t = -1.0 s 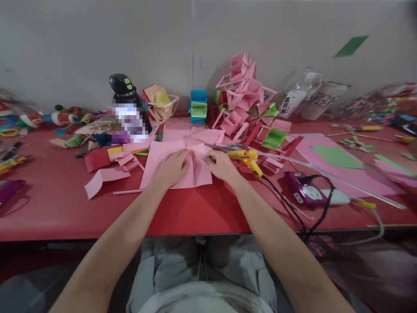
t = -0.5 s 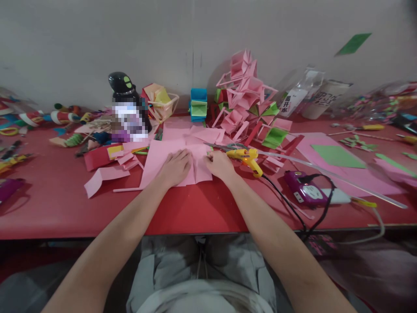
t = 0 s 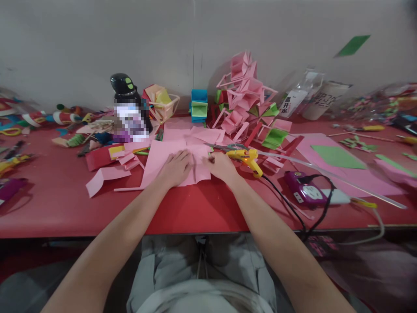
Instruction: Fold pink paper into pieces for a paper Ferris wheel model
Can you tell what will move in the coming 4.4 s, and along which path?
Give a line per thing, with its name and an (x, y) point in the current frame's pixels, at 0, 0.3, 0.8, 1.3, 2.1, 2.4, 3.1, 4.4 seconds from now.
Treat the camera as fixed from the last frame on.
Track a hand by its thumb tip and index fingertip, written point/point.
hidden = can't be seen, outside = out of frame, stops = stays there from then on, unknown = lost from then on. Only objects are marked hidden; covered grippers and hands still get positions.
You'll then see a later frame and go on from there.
pink paper sheet with creases: (185, 170) (184, 168) (182, 166) (183, 166) (182, 163) (183, 164) (195, 148) (197, 152)
narrow pink paper strip: (203, 164) (202, 161) (201, 162) (202, 161) (209, 124) (204, 130) stops
left hand: (189, 164)/(191, 155) (186, 160)/(190, 152) (187, 162)/(189, 153) (187, 163)/(189, 153) (185, 160)/(184, 153) (184, 164)/(181, 156) (200, 169)/(189, 139) (183, 141)/(180, 142)
right hand: (205, 159)/(210, 167) (204, 161)/(211, 168) (207, 162)/(208, 169) (203, 168)/(209, 176) (209, 143)/(212, 131) (198, 154)/(198, 138) (202, 146)/(207, 155) (210, 153)/(206, 148)

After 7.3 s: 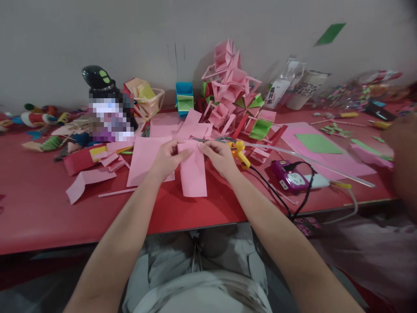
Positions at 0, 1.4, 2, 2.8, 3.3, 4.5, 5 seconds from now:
pink paper sheet with creases: (193, 170) (195, 166) (196, 165) (195, 169) (196, 162) (200, 150) (200, 150)
left hand: (193, 151)/(189, 148) (187, 143)/(183, 152) (190, 146)/(187, 153) (183, 144)/(180, 151) unknown
right hand: (199, 145)/(201, 154) (202, 142)/(206, 153) (203, 142)/(207, 152) (200, 144)/(204, 154) (206, 140)/(208, 149) (217, 131)/(216, 141) (217, 131)/(216, 141)

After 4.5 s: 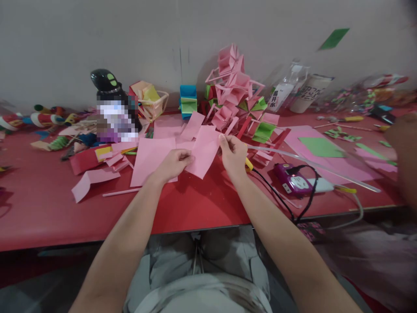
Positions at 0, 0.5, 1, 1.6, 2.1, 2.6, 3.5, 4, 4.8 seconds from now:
pink paper sheet with creases: (203, 152) (203, 152) (198, 158) (190, 160) (191, 181) (192, 179) (189, 163) (189, 158) (189, 157)
left hand: (197, 158)/(192, 163) (193, 162)/(190, 166) (195, 158)/(189, 163) (186, 151)/(185, 157) (196, 166)/(194, 172) (195, 165)/(191, 171) (181, 153)/(180, 157) (181, 151)/(180, 154) (180, 150)/(179, 153)
right hand: (220, 134)/(219, 144) (220, 134)/(219, 144) (213, 139)/(212, 146) (205, 145)/(208, 154) (195, 162)/(198, 165) (197, 162)/(200, 165) (195, 152)/(196, 155) (200, 145)/(201, 150) (201, 145)/(204, 153)

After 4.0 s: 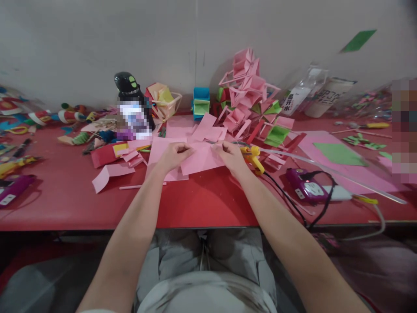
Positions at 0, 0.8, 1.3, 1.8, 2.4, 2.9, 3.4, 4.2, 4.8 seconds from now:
pink paper sheet with creases: (201, 158) (201, 157) (199, 159) (198, 159) (200, 160) (200, 165) (202, 166) (202, 168) (204, 158)
right hand: (213, 146)/(213, 150) (214, 146)/(217, 154) (211, 148)/(217, 156) (207, 150)/(214, 156) (207, 151)/(213, 156) (205, 152)/(213, 158) (206, 152)/(215, 159) unknown

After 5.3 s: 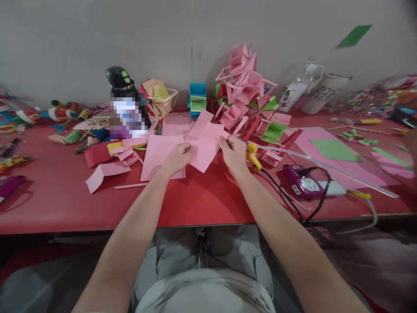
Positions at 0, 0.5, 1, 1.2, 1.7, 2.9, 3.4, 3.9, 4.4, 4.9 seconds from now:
pink paper sheet with creases: (205, 150) (206, 151) (206, 149) (203, 150) (205, 148) (201, 155) (199, 158) (196, 158) (201, 157) (202, 159)
left hand: (197, 147)/(192, 156) (201, 151)/(193, 156) (202, 148)/(195, 156) (200, 146)/(192, 156) (202, 153)/(194, 157) (196, 154)/(196, 148) (192, 148)/(193, 146) (193, 148)/(190, 144) (197, 148)/(198, 145) (198, 152)/(200, 146)
right hand: (219, 137)/(228, 149) (218, 136)/(222, 147) (209, 143)/(219, 153) (206, 145)/(214, 153) (209, 143)/(216, 152) (204, 149)/(203, 148) (209, 154)/(200, 148) (210, 154)/(197, 147) (201, 153)/(202, 145) (202, 151)/(205, 148)

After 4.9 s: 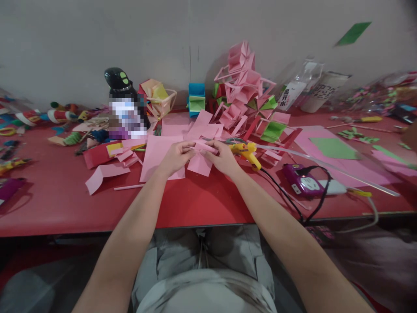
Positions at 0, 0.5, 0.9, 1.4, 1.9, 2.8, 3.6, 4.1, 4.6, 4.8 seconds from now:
pink paper sheet with creases: (201, 159) (199, 163) (196, 165) (190, 172) (188, 178) (196, 169) (200, 162) (202, 159) (204, 159) (207, 156)
left hand: (197, 152)/(199, 146) (198, 154)/(200, 149) (200, 155)/(198, 150) (197, 163)/(198, 154) (195, 169)/(198, 161) (197, 160)/(195, 153) (199, 155)/(197, 155) (200, 156)/(197, 158) (201, 160)/(199, 157) (204, 158)/(201, 156)
right hand: (201, 151)/(204, 148) (198, 155)/(202, 153) (200, 153)/(204, 151) (200, 163)/(204, 162) (197, 167)/(207, 170) (200, 154)/(204, 159) unknown

